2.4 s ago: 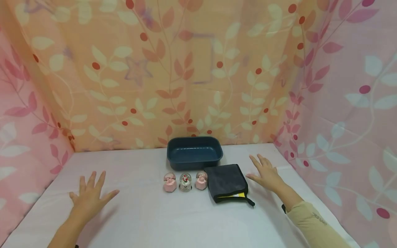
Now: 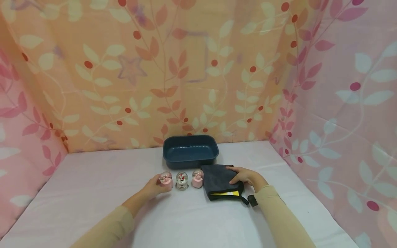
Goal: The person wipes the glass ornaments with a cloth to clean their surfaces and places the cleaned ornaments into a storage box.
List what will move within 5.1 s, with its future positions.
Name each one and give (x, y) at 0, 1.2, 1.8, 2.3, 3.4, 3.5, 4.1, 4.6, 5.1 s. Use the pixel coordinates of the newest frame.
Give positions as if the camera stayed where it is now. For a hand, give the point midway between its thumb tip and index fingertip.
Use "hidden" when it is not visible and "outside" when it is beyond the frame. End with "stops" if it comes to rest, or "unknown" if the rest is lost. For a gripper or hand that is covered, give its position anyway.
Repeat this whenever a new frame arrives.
snow globe with pink faceted base: (166, 181) (163, 180) (160, 172) (170, 164) hidden hidden (180, 176) (176, 165) (180, 174)
dark gray cleaning cloth mitt: (222, 182) (226, 176) (232, 161) (218, 156) (183, 157) (183, 158) (182, 160) (193, 172) (188, 160)
left hand: (166, 183) (162, 181) (161, 172) (173, 166) (186, 170) (185, 174) (183, 176) (177, 167) (182, 168)
right hand: (228, 176) (235, 166) (243, 155) (231, 151) (183, 175) (183, 175) (186, 158) (197, 157) (188, 169)

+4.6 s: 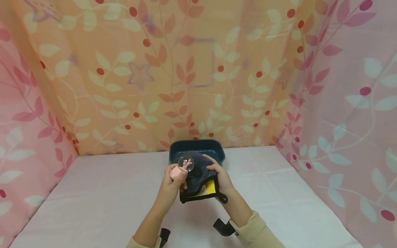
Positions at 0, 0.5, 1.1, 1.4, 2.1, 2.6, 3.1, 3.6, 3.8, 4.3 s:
snow globe with pink faceted base: (182, 168) (187, 177) (193, 181) (195, 182) (181, 177) (184, 178) (190, 177) (181, 165) (176, 165) hidden
dark gray cleaning cloth mitt: (200, 176) (195, 163) (193, 164) (190, 169) (193, 167) (190, 165) (194, 170) (197, 177) (199, 172) (189, 166)
left hand: (184, 171) (188, 171) (192, 182) (194, 184) (186, 172) (186, 177) (190, 179) (179, 164) (172, 164) (179, 170)
right hand: (204, 160) (195, 173) (207, 162) (202, 162) (195, 178) (196, 169) (199, 163) (198, 168) (209, 163) (186, 177)

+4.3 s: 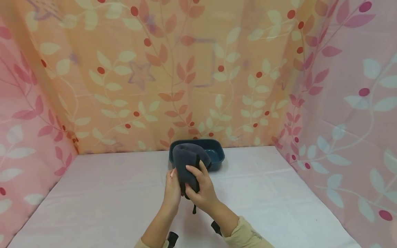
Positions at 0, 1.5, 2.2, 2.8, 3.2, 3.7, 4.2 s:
snow globe with pink faceted base: hidden (184, 172) (181, 176) (183, 171) (175, 166) (180, 169) (184, 173)
dark gray cleaning cloth mitt: (189, 165) (200, 161) (192, 166) (195, 169) (197, 170) (185, 165) (190, 161)
left hand: (178, 169) (178, 169) (182, 173) (177, 169) (170, 166) (180, 168) (181, 171)
right hand: (186, 176) (205, 164) (193, 160) (197, 162) (202, 165) (187, 171) (199, 163)

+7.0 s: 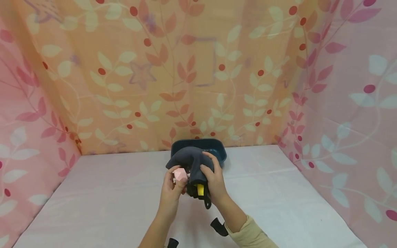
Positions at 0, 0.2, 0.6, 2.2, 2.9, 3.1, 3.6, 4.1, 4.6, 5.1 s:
snow globe with pink faceted base: (181, 176) (183, 174) (181, 174) hidden (183, 188) (184, 187) (181, 185) (181, 188) (182, 190) (179, 186)
dark gray cleaning cloth mitt: (194, 165) (196, 167) (197, 172) (186, 176) (192, 169) (196, 170) (203, 163) (188, 175) (192, 172) (204, 164)
right hand: (200, 159) (202, 162) (203, 165) (185, 176) (196, 163) (201, 160) (209, 163) (186, 176) (194, 169) (206, 163)

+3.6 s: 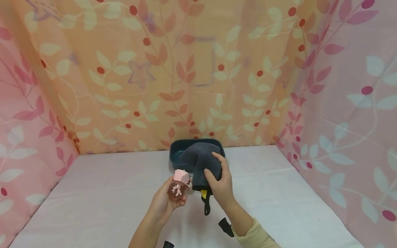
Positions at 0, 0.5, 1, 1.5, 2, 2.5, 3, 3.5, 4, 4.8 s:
snow globe with pink faceted base: (179, 185) (180, 188) (180, 190) (178, 186) (183, 183) (184, 190) (187, 187) (184, 185) (181, 191) (187, 187)
dark gray cleaning cloth mitt: (202, 163) (186, 175) (190, 172) (202, 164) (198, 169) (191, 174) (195, 169) (206, 165) (189, 175) (195, 170)
left hand: (177, 178) (183, 178) (179, 187) (178, 179) (182, 178) (186, 182) (187, 184) (185, 177) (182, 178) (185, 182)
right hand: (207, 162) (185, 176) (192, 169) (205, 162) (205, 166) (189, 181) (199, 166) (215, 160) (188, 180) (197, 165)

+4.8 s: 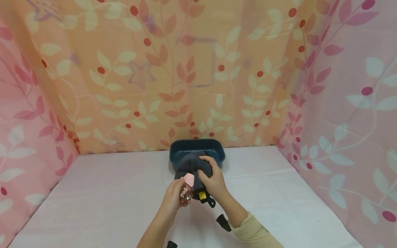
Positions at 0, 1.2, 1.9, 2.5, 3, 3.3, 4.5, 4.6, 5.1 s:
snow globe with pink faceted base: (187, 187) (182, 189) (188, 186) (182, 181) (183, 184) (185, 182) (187, 182) (186, 181) (183, 184)
dark gray cleaning cloth mitt: (195, 170) (191, 173) (197, 171) (203, 167) (194, 173) (196, 170) (198, 171) (198, 171) (193, 169)
right hand: (197, 165) (188, 173) (202, 164) (207, 167) (192, 174) (198, 169) (199, 173) (200, 172) (198, 168)

